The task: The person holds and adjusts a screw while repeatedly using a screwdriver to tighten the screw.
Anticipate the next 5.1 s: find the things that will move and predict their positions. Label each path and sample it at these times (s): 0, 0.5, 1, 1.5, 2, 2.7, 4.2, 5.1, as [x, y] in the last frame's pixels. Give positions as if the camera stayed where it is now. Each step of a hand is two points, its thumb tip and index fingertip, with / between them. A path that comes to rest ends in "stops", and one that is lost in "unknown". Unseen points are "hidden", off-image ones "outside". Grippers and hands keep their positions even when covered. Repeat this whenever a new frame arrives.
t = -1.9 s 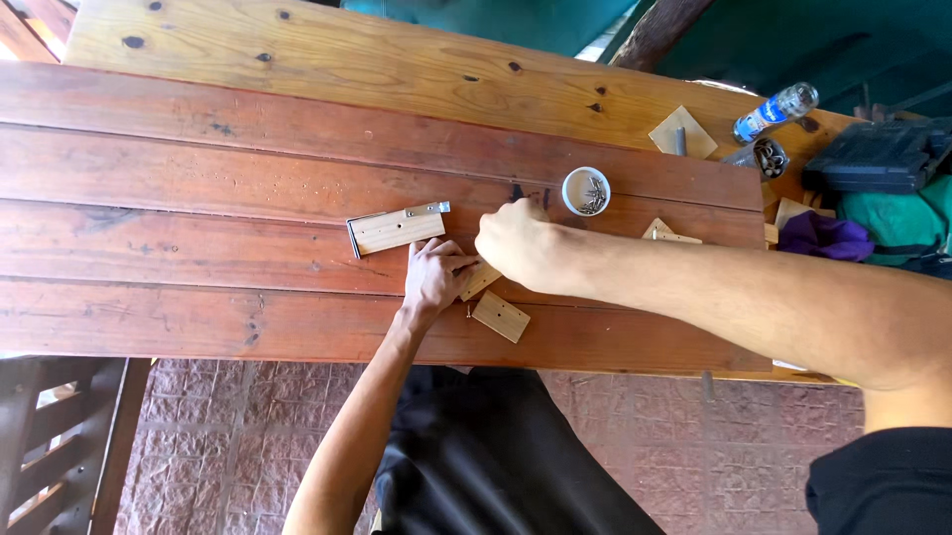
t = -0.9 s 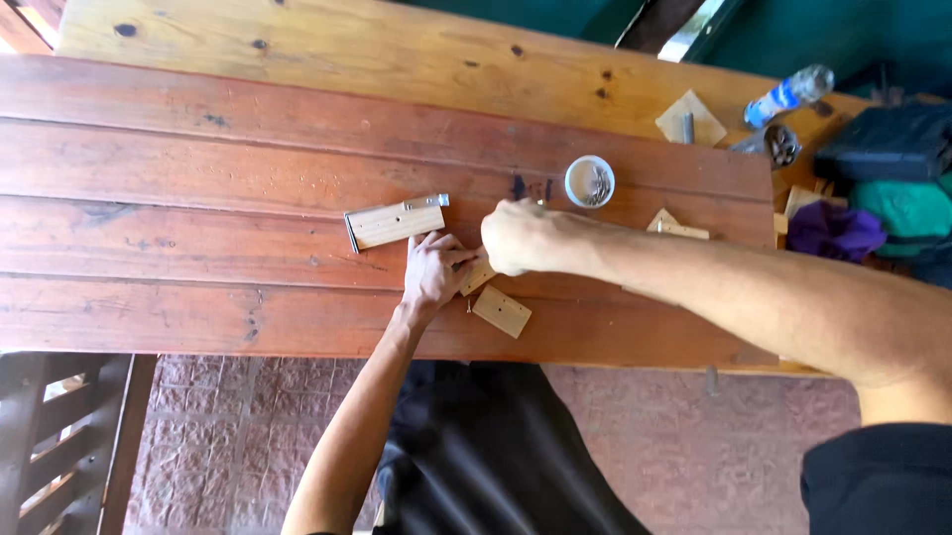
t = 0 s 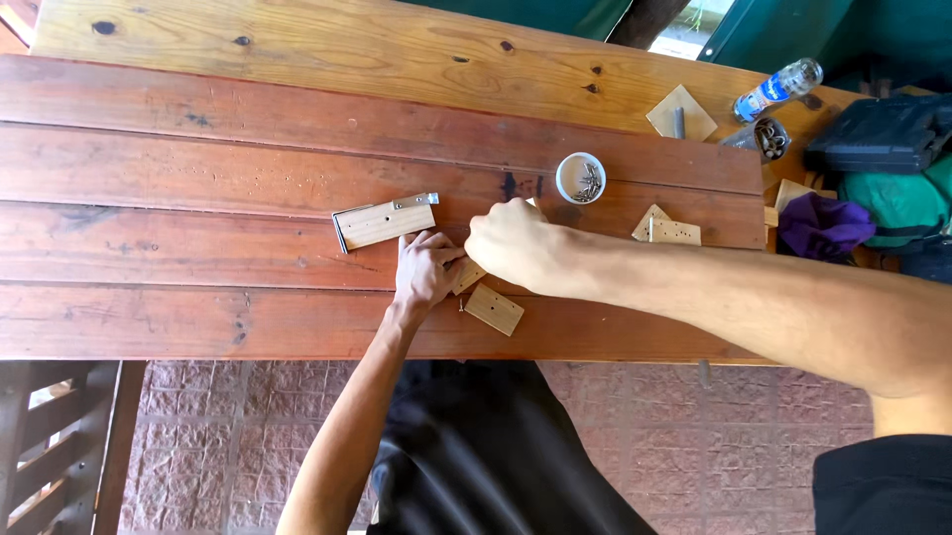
right hand: [505, 254]/[507, 252] [494, 260]/[504, 237] [507, 227]/[516, 238] [476, 238]/[474, 230] [495, 257]/[504, 248] [495, 250]/[506, 253] [494, 250]/[509, 251] [482, 277]/[512, 271]

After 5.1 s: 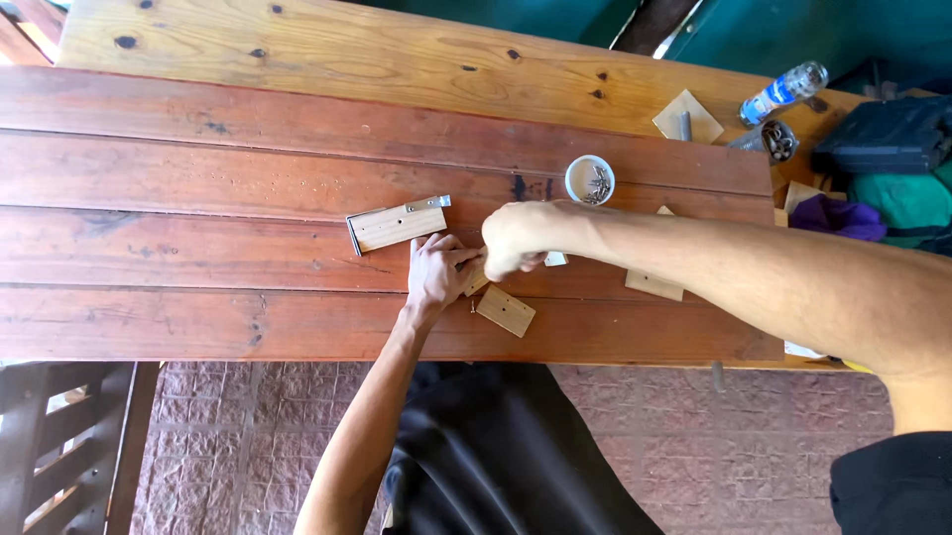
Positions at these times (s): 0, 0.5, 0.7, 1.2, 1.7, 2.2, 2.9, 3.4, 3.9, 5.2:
right hand: [495, 277]/[525, 271] [509, 262]/[519, 259] [487, 258]/[516, 268] [528, 252]/[531, 251] [496, 249]/[513, 252] [507, 241]/[514, 256] [521, 243]/[521, 248] [500, 279]/[517, 259] [492, 239]/[517, 252] [507, 247]/[531, 253]

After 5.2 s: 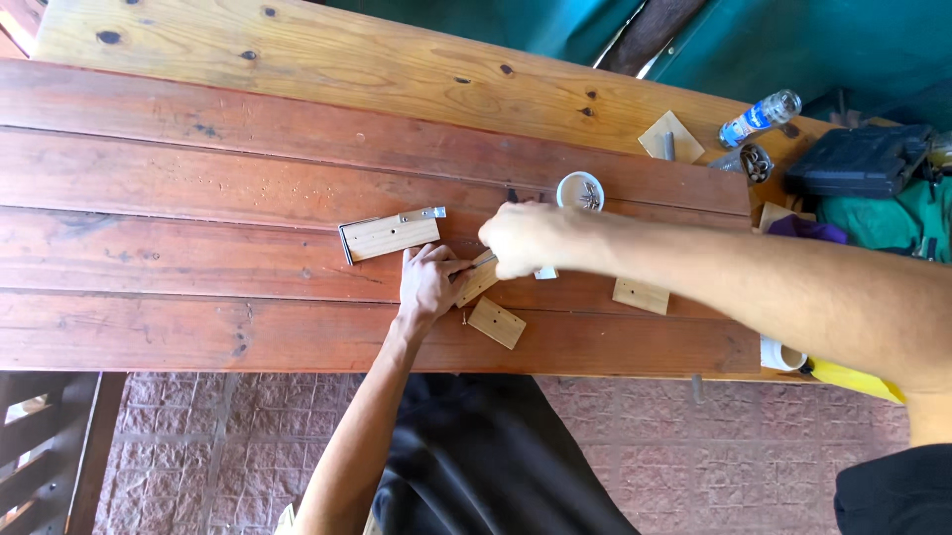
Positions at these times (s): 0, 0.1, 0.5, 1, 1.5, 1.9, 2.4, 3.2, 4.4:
green-handled screwdriver: hidden hidden hidden [504, 251] [484, 263] [488, 260] [494, 254] hidden hidden
right hand: [505, 261]/[529, 268] [503, 255]/[513, 258] [489, 274]/[513, 273] [505, 261]/[513, 264] [526, 268]/[534, 269] [514, 259]/[511, 259] [516, 261]/[521, 253] [513, 264]/[519, 265] [508, 261]/[518, 266]

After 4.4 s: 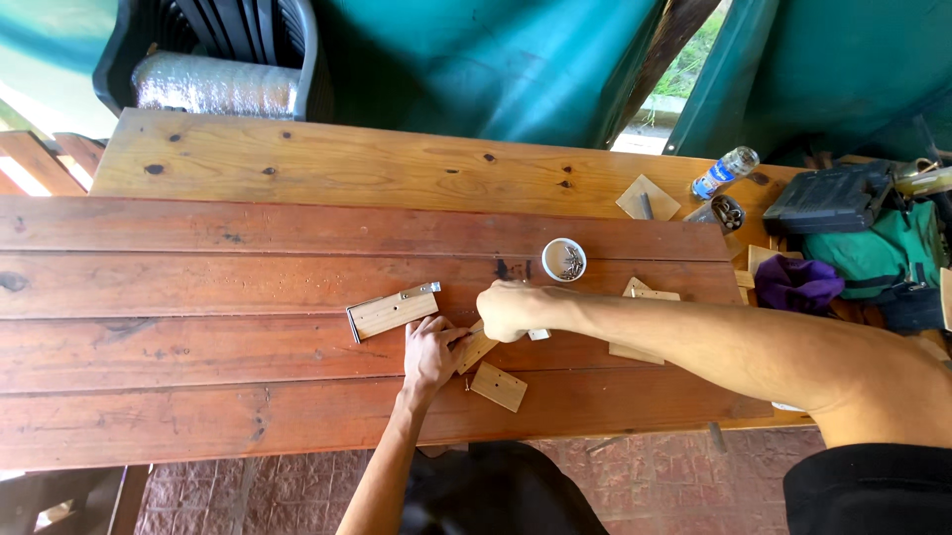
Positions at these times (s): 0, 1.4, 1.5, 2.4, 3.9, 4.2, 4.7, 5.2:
right hand: [499, 326]/[509, 331] [494, 307]/[498, 314] [498, 315]/[501, 318] [488, 317]/[501, 323] [490, 328]/[495, 323] [474, 327]/[480, 330] [489, 326]/[492, 329] [485, 317]/[492, 318]

